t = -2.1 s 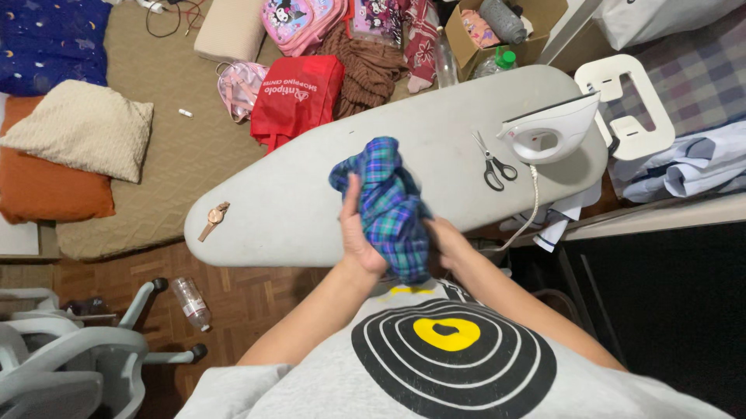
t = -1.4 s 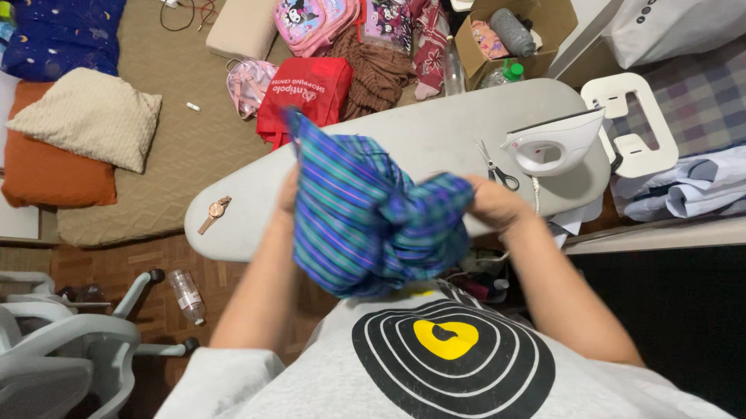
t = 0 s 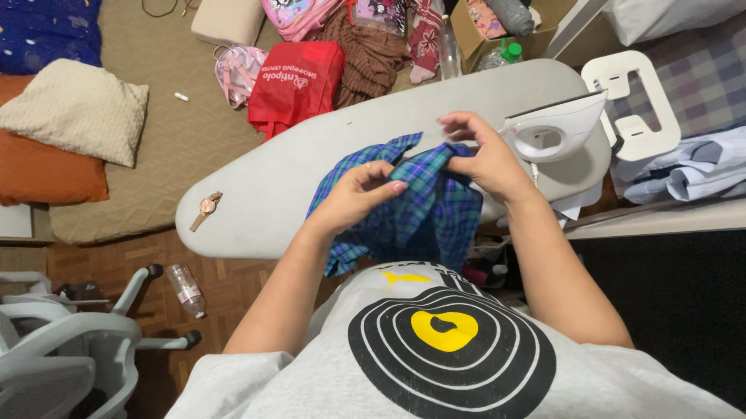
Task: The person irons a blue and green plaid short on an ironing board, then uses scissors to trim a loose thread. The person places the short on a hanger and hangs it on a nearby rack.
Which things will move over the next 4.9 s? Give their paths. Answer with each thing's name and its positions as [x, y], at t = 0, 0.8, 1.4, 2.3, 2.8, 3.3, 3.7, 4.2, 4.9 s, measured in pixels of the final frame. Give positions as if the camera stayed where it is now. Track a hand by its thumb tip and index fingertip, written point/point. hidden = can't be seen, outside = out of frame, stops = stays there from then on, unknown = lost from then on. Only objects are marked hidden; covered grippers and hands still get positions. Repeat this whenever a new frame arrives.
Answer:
blue and green plaid shorts: [408, 207] [396, 204] [395, 204] [386, 204] [388, 205] [393, 205] [370, 197] [366, 190] [377, 216]
black-handled scissors: hidden [489, 167] [480, 174] [424, 192] [429, 191] [459, 169] [480, 172] [460, 182] [460, 182]
left hand: [403, 189]/[401, 187] [380, 187]/[386, 165] [383, 183]/[390, 178] [389, 187]/[393, 155] [390, 187]/[394, 154] [391, 184]/[397, 152] [312, 169]/[314, 143] [373, 229]/[363, 215] [375, 169]/[370, 158]
right hand: [446, 165]/[443, 127] [480, 190]/[500, 185] [477, 192]/[493, 189] [435, 230]/[456, 212] [436, 231]/[456, 216] [463, 202]/[466, 200] [475, 187]/[486, 190] [435, 171]/[446, 145] [389, 159]/[386, 166]

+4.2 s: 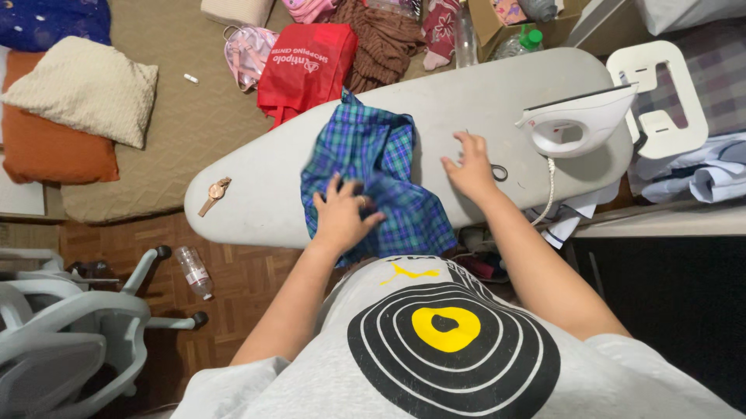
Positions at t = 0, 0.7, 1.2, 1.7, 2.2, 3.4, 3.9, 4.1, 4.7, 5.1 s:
blue and green plaid shorts: [373, 180] [384, 209] [375, 193] [394, 183] [397, 192] [385, 189] stops
black-handled scissors: [492, 170] [492, 170] [492, 170] [492, 170] [477, 164] [427, 189] [411, 199] [411, 192] [412, 186] [416, 183]
left hand: [379, 220]/[369, 205] [384, 160]/[379, 148] [338, 122]/[332, 142] [372, 162]/[393, 147] [382, 170]/[395, 157] [369, 165]/[380, 149] [370, 161]/[380, 147] [369, 160]/[379, 148] [377, 165]/[381, 152] [377, 165]/[380, 151]
right hand: [444, 162]/[457, 134] [398, 149]/[394, 156] [424, 146]/[417, 143] [420, 93]/[416, 96] [469, 191]/[481, 174] [433, 233]/[456, 206] [417, 241]/[442, 216] [416, 233]/[439, 212] [420, 219]/[441, 208] [424, 216]/[440, 209]

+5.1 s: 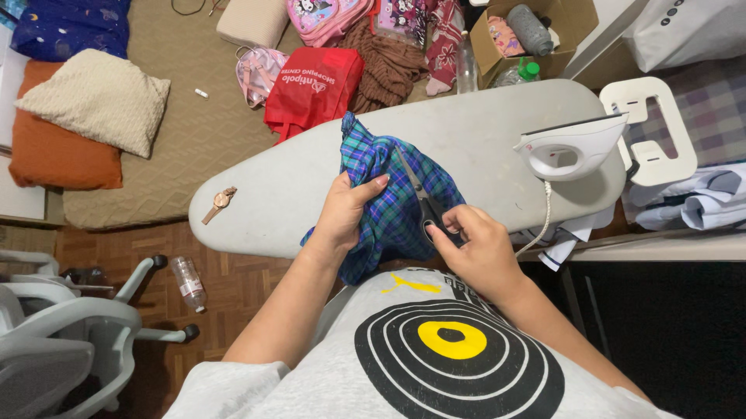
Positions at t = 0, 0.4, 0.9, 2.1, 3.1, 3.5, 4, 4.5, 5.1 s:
blue and green plaid shorts: [392, 203] [393, 198] [372, 196] [349, 187] [370, 194] [370, 190] [375, 187] [401, 210] [405, 196]
black-handled scissors: [423, 198] [475, 170] hidden [485, 191] [485, 191] [485, 191] [485, 191] [485, 191] [483, 179]
left hand: [387, 180]/[390, 167] [368, 176]/[374, 162] [325, 152]/[360, 139] [327, 92]/[336, 117] [304, 133]/[306, 148] [294, 127]/[307, 136] [293, 120]/[306, 128] [420, 180]/[415, 173] [412, 181]/[415, 160]
right hand: [430, 229]/[445, 224] [474, 189]/[486, 192] [434, 146]/[424, 124] [417, 217]/[419, 211] [459, 121]/[450, 129] [461, 117]/[443, 123] [476, 114]/[445, 125] [469, 110]/[472, 117] [483, 193]/[495, 186]

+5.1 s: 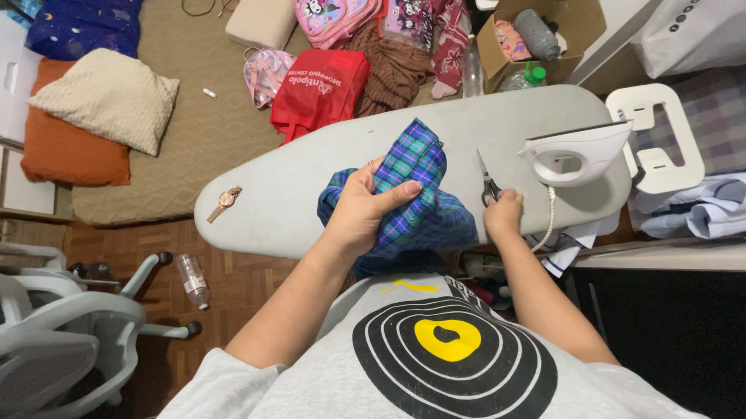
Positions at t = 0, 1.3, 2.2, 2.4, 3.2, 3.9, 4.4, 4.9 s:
blue and green plaid shorts: [408, 200] [400, 200] [403, 201] [401, 201] [405, 199] [401, 197] [404, 174] [407, 152]
black-handled scissors: [488, 183] [440, 193] [445, 193] [430, 200] [465, 167] [485, 191] stops
left hand: [415, 185]/[419, 164] [382, 155]/[409, 158] [379, 153]/[407, 155] [381, 154]/[409, 158] [374, 153]/[402, 150] [369, 141]/[390, 146] [378, 175]/[374, 164] [277, 108]/[274, 102]
right hand: [489, 196]/[501, 190] [451, 233]/[470, 214] [448, 231]/[456, 221] [436, 235]/[455, 222] [469, 197]/[470, 198] [467, 158]/[472, 167] [497, 86]/[490, 96] [563, 76]/[557, 72]

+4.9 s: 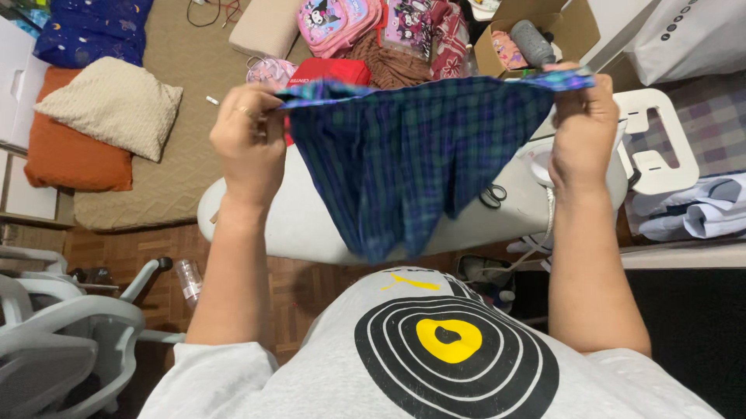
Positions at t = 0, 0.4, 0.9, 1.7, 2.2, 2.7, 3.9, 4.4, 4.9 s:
blue and green plaid shorts: [408, 151] [385, 162] [387, 175] [387, 173] [377, 165] [375, 167] [372, 168] stops
left hand: [281, 109]/[278, 102] [327, 230]/[336, 226] [360, 221]/[358, 203] [352, 221]/[350, 202] [379, 211]/[374, 194] [368, 199]/[370, 181] [391, 194]/[389, 191] [384, 197]/[379, 194] [313, 146]/[334, 115]
right hand: [559, 78]/[553, 74] [491, 208]/[482, 188] [457, 239]/[459, 232] [473, 209]/[478, 209] [412, 200]/[406, 185] [411, 207]/[405, 193] [415, 194]/[414, 181] [410, 206]/[404, 188] [395, 248]/[412, 225]

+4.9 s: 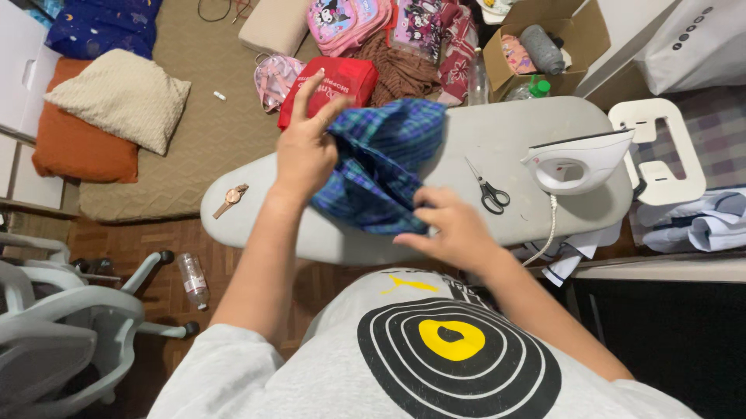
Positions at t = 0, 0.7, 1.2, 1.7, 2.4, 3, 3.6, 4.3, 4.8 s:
blue and green plaid shorts: [375, 163] [395, 213] [391, 115] [379, 171] [358, 182] [355, 183] [360, 182] [364, 189] [367, 199]
left hand: [323, 140]/[345, 110] [358, 170]/[355, 163] [320, 81]/[329, 63] [326, 243]/[325, 236] [305, 237]/[303, 238] [366, 234]/[366, 230] [359, 234]/[364, 240] [355, 241]/[361, 246] [344, 287]/[322, 304]
right hand: [401, 244]/[418, 222] [472, 167]/[489, 146] [509, 94]/[499, 72] [428, 259]/[426, 255] [428, 214]/[434, 190] [432, 180]/[443, 177] [426, 204]/[430, 196] [520, 216]/[541, 191] [467, 208]/[482, 199]

